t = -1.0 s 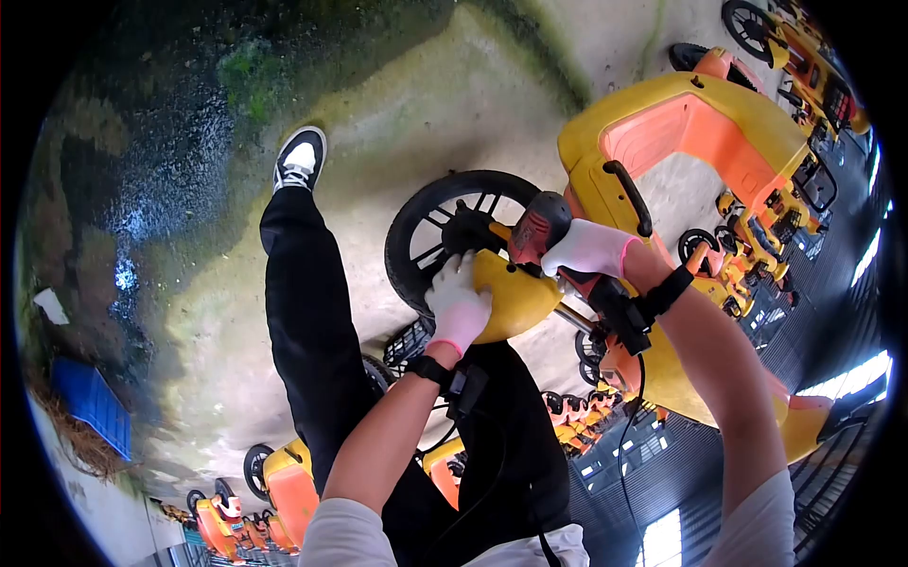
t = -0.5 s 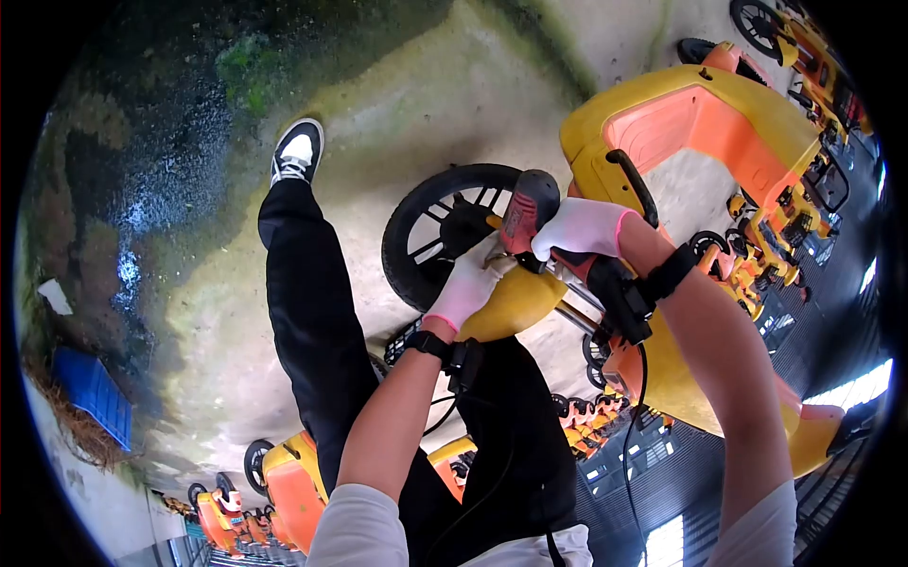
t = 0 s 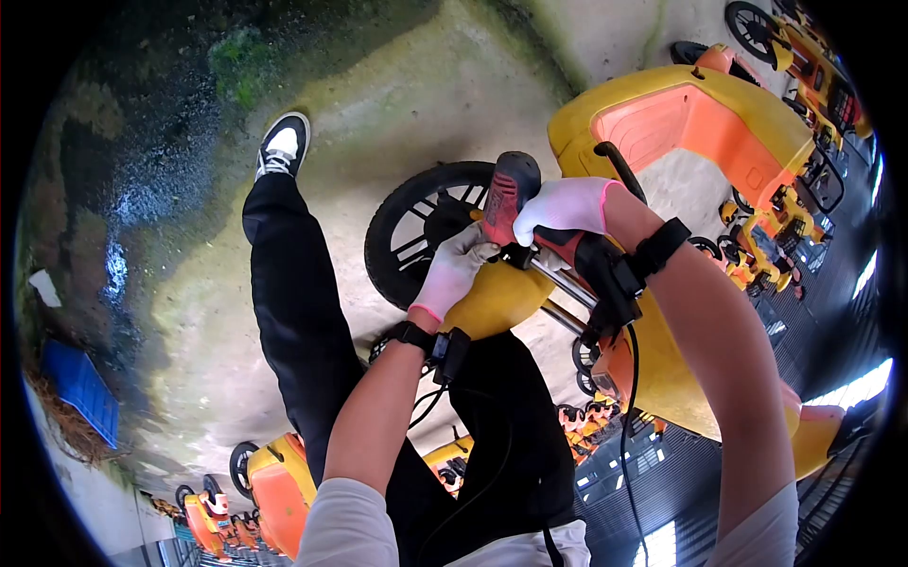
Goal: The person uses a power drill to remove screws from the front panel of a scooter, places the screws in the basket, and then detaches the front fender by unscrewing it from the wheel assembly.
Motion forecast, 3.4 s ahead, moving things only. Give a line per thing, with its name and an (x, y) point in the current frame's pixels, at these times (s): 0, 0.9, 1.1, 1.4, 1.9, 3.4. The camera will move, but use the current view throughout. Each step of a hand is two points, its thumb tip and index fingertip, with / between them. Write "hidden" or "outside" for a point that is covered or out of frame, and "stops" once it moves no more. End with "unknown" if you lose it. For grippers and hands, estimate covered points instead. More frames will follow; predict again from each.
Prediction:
right hand: (529, 236)/(544, 237) (527, 236)/(536, 237) (527, 231)/(538, 229) (525, 231)/(536, 234) (527, 235)/(531, 237) (536, 218)/(544, 222)

